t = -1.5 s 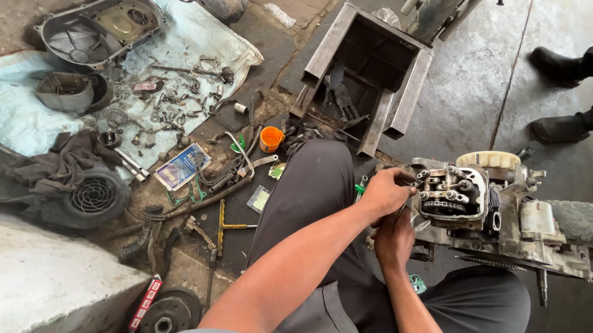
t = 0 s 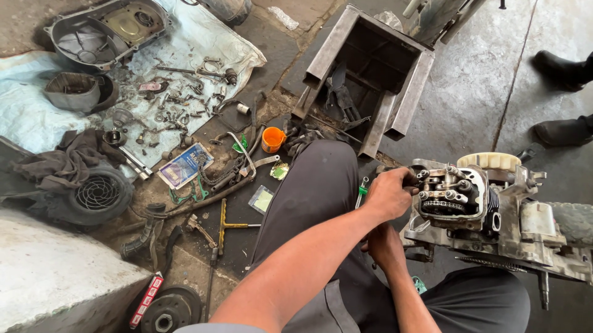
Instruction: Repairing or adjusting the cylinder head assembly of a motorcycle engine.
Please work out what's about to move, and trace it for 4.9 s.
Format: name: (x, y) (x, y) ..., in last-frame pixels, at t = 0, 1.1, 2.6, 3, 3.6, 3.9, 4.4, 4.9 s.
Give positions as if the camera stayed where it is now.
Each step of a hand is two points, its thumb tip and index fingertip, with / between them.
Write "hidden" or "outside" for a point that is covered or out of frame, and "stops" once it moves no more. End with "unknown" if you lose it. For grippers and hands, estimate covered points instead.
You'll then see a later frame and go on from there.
silver ring spanner: hidden hidden (426, 255) (427, 254) (431, 252) (446, 253) (444, 260) (471, 195)
left hand: (415, 189)/(414, 183) (395, 184)/(388, 168) (420, 186)/(421, 180) (418, 186)/(419, 180) (416, 185)/(415, 171) (430, 179)/(428, 164) (451, 181)/(460, 174) (462, 170)/(463, 163)
right hand: (371, 226)/(366, 236) (376, 220)/(371, 220) (421, 270)/(418, 263) (423, 269)/(420, 261) (426, 268)/(423, 260) (445, 269)/(435, 258) (445, 283)/(437, 270) (480, 214)/(481, 210)

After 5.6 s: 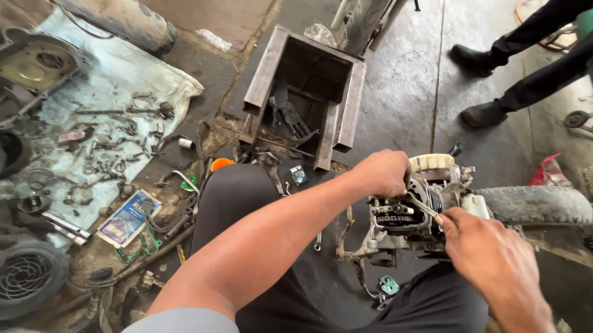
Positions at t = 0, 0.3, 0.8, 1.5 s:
silver ring spanner: (426, 209) (427, 207) (433, 207) (435, 193)
right hand: (441, 217)/(449, 221) (436, 223)/(462, 238) (448, 226)/(466, 224) (448, 198)/(454, 184)

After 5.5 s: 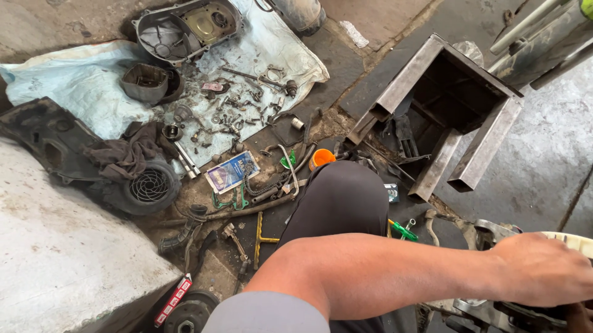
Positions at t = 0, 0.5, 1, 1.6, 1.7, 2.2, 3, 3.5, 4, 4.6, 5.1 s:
left hand: (579, 295)/(577, 293) (589, 295)/(576, 294) (575, 300)/(576, 299) (586, 301)/(573, 294) (586, 301)/(568, 296) (521, 256)/(533, 252) (507, 241)/(510, 243) (508, 244)/(511, 244) stops

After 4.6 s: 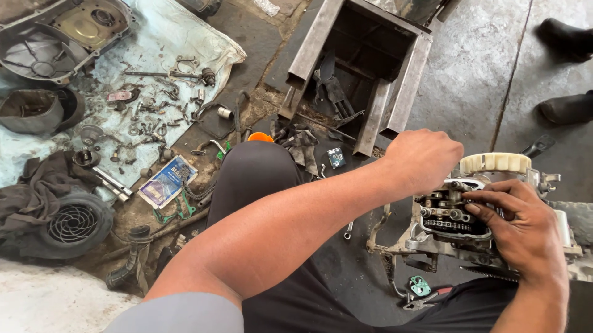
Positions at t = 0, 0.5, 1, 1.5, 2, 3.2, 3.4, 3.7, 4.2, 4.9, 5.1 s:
left hand: (432, 168)/(437, 167) (436, 167)/(440, 167) (458, 201)/(472, 193) (448, 172)/(455, 162) (468, 198)/(467, 194) (444, 162)/(448, 155) (445, 162)/(446, 153) (439, 163)/(443, 154) (442, 162)/(446, 156) (442, 179)/(448, 178) (445, 176)/(447, 178)
right hand: (469, 210)/(471, 191) (470, 209)/(472, 192) (475, 211)/(484, 192) (474, 207)/(475, 191) (499, 204)/(511, 192) (471, 212)/(476, 196) (472, 211)/(475, 194) (472, 212)/(479, 189) (469, 206)/(476, 195) (483, 213)/(487, 190) (480, 210)/(491, 196)

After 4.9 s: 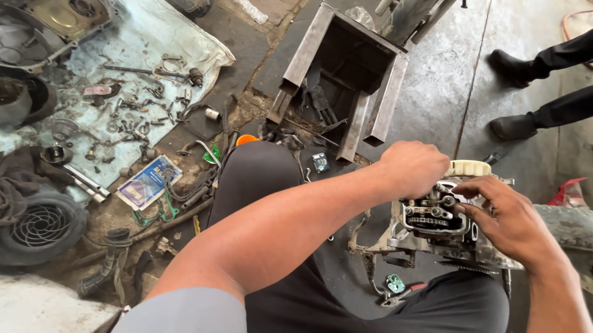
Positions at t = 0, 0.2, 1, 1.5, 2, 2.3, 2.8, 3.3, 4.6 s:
left hand: (422, 179)/(426, 178) (424, 176)/(425, 178) (425, 191)/(429, 183) (452, 202)/(452, 199) (452, 203)/(452, 201) (468, 203)/(454, 205) (469, 202)/(457, 202) (458, 192)/(458, 188) (218, 250)/(184, 221)
right hand: (455, 208)/(458, 188) (453, 206)/(461, 194) (462, 207)/(452, 188) (482, 250)/(481, 252) (450, 248)/(448, 250) (453, 247)/(454, 250) (448, 249)/(451, 253) (446, 250)/(444, 251) unknown

